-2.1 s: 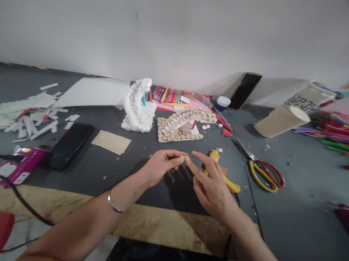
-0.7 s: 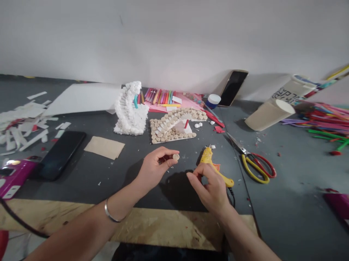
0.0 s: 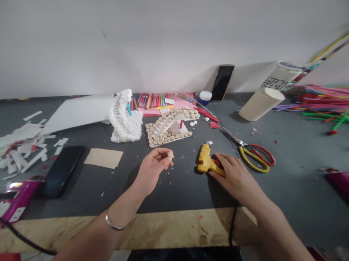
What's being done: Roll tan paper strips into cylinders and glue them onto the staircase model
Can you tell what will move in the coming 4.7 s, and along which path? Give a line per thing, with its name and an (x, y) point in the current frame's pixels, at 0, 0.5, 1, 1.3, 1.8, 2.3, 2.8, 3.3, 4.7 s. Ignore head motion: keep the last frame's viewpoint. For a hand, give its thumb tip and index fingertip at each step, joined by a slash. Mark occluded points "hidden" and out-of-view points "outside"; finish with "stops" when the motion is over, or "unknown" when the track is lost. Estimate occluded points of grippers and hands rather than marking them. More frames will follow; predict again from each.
small tan paper roll: (171, 154) (169, 152) (168, 153) (169, 152) (168, 152) (166, 151) (168, 152) (165, 149) hidden
yellow hot glue gun: (207, 162) (232, 148) (197, 173) (197, 173) (197, 173) (200, 170) (218, 162) (218, 176) (218, 176)
left hand: (172, 156)/(171, 153) (168, 152)/(170, 155) (167, 153)/(169, 151) (168, 153)/(170, 152) (167, 152)/(170, 152) (166, 150)/(166, 152) (170, 154)/(167, 151) (167, 151)/(162, 148) (175, 130)/(179, 131)
right hand: (210, 169)/(214, 155) (221, 158)/(211, 155) (186, 179)/(193, 188) (184, 178)/(196, 186) (185, 178)/(201, 186) (187, 175)/(199, 183) (208, 172)/(221, 170) (229, 164)/(219, 154) (198, 132)/(188, 131)

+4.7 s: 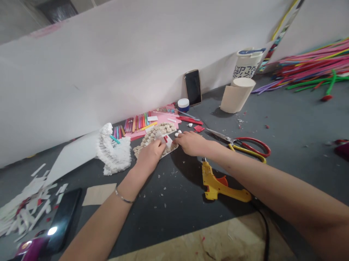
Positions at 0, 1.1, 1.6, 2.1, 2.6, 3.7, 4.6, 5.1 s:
left hand: (160, 149)/(166, 148) (163, 148)/(169, 148) (164, 146)/(167, 145) (165, 146)/(167, 147) (150, 163)/(152, 162) (133, 178)/(139, 175) (169, 233)/(177, 213) (192, 243)/(204, 225)
right hand: (183, 144)/(175, 145) (182, 144)/(176, 144) (181, 145)/(173, 146) (181, 145)/(175, 146) (177, 146)/(166, 145) (173, 158)/(176, 159) (166, 242)/(157, 247) (196, 247)/(187, 258)

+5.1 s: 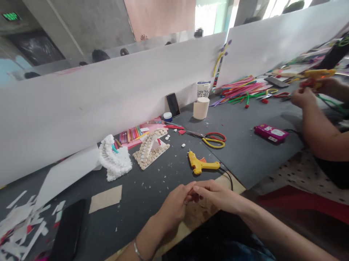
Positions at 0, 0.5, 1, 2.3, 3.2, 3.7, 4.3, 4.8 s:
yellow hot glue gun: (198, 164) (198, 164) (198, 164) (198, 164) (198, 164) (198, 164) (198, 160) (197, 144)
tan paper piece: (106, 199) (106, 199) (106, 199) (170, 162) (173, 167) (162, 170) (165, 180) (182, 172)
left hand: (192, 195)/(197, 185) (166, 177)/(171, 192) (151, 179)/(153, 189) (164, 159)/(162, 162) (164, 164)/(166, 165) (153, 161)/(153, 161) (161, 164)/(160, 166) (181, 168)/(179, 173)
right hand: (193, 185)/(190, 200) (174, 186)/(160, 182) (178, 167)/(187, 177) (171, 157)/(173, 160) (168, 156)/(173, 162) (173, 144)/(175, 149) (208, 165)/(204, 159) (184, 166)/(181, 166)

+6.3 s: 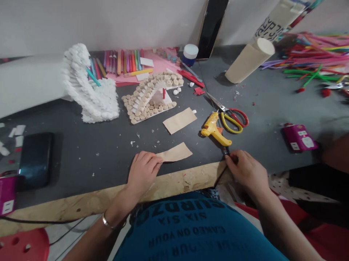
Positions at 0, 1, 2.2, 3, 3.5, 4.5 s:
yellow hot glue gun: (212, 128) (222, 132) stops
tan paper piece: (173, 154) (167, 156) (169, 152) (173, 151) (171, 152) (175, 156)
left hand: (160, 162)/(161, 162) (157, 162)/(160, 162) (154, 156)/(152, 159) (162, 161)/(168, 152) (182, 181)/(180, 157) (163, 151)/(167, 152)
right hand: (229, 155)/(233, 157) (179, 161)/(175, 151) (184, 149)/(188, 152) (184, 148)/(193, 150) (187, 148)/(187, 149) (179, 152)/(177, 147)

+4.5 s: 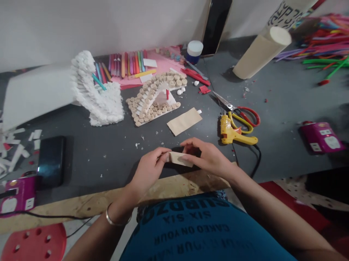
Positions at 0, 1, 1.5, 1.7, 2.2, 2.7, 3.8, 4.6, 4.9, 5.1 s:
tan paper piece: (179, 159) (175, 159) (177, 157) (178, 157) (179, 159) (180, 155) (179, 158) (173, 148) stops
left hand: (167, 154)/(171, 154) (170, 159)/(172, 157) (172, 156)/(168, 159) (175, 157)/(172, 161) (182, 154)/(179, 163) (182, 151)/(178, 159) (181, 155)/(174, 160) (162, 148)/(162, 151) (160, 148)/(163, 150) (160, 150)/(162, 151)
right hand: (184, 154)/(181, 149) (182, 156)/(186, 160) (186, 161)/(180, 156) (186, 157)/(187, 159) (188, 157)/(187, 159) (189, 145)/(188, 151) (183, 151)/(183, 154) (186, 143)/(186, 147) (190, 145)/(186, 148) (194, 147)/(186, 149)

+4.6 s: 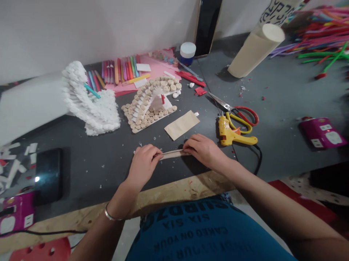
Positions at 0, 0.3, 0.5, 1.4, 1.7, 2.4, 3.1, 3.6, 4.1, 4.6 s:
tan paper piece: (172, 154) (173, 154) (174, 154) (174, 154) (175, 154) (174, 155) (175, 155) (174, 155) (177, 157) (177, 164)
left hand: (161, 154)/(161, 157) (159, 154)/(162, 156) (159, 157)/(162, 158) (159, 162)/(161, 160) (163, 155)/(161, 156) (159, 158)/(162, 157) (162, 157)/(161, 159) (162, 155)/(163, 157) (170, 158)/(169, 160) (173, 161)/(177, 167)
right hand: (185, 147)/(185, 151) (189, 150)/(186, 153) (193, 151)/(185, 154) (195, 159)/(189, 158) (188, 152)/(192, 153) (194, 156)/(186, 156) (188, 152)/(188, 155) (187, 150)/(187, 151) (187, 154)/(187, 156) (186, 155)/(189, 162)

